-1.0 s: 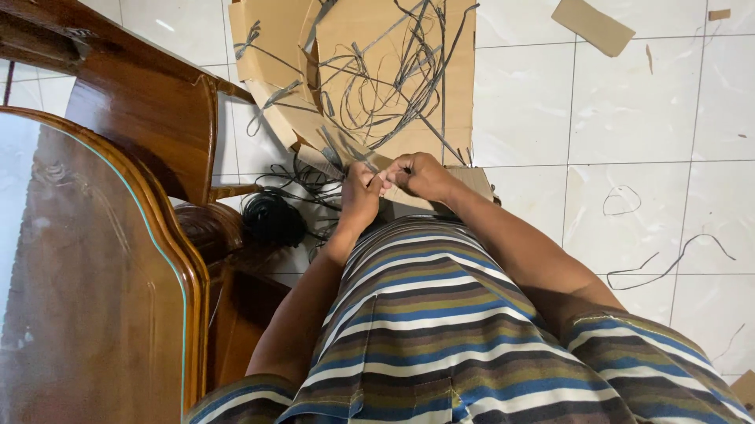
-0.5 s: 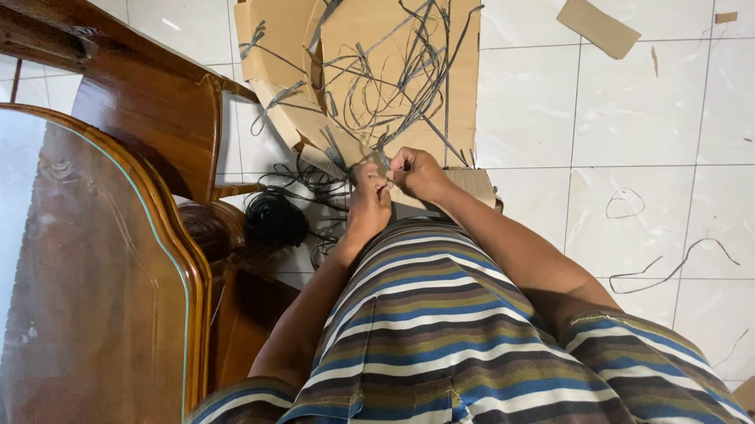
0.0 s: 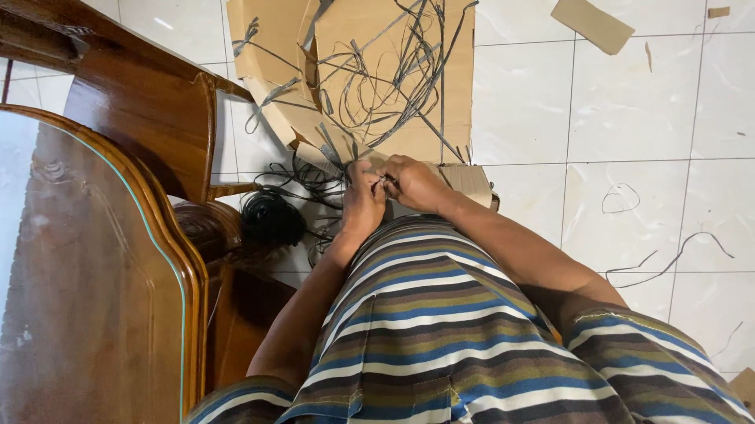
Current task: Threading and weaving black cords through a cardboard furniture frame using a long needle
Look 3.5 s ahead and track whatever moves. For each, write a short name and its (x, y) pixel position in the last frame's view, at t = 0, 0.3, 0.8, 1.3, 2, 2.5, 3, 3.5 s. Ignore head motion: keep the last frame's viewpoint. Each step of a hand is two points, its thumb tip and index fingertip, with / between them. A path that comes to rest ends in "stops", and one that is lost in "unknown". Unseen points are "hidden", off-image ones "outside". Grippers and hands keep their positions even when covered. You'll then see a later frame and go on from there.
left hand: (382, 188)/(372, 167) (382, 183)/(379, 175) (378, 188)/(378, 185) (386, 189)/(377, 192) (385, 206)/(374, 211) (363, 235)/(362, 234) (347, 258)/(346, 257) (336, 246)/(335, 250)
right hand: (387, 184)/(385, 177) (391, 183)/(392, 182) (390, 184)/(389, 189) (389, 183)/(387, 188) (391, 170)/(397, 168) (470, 152)/(467, 158) (496, 248)/(497, 249) (466, 267)/(476, 265)

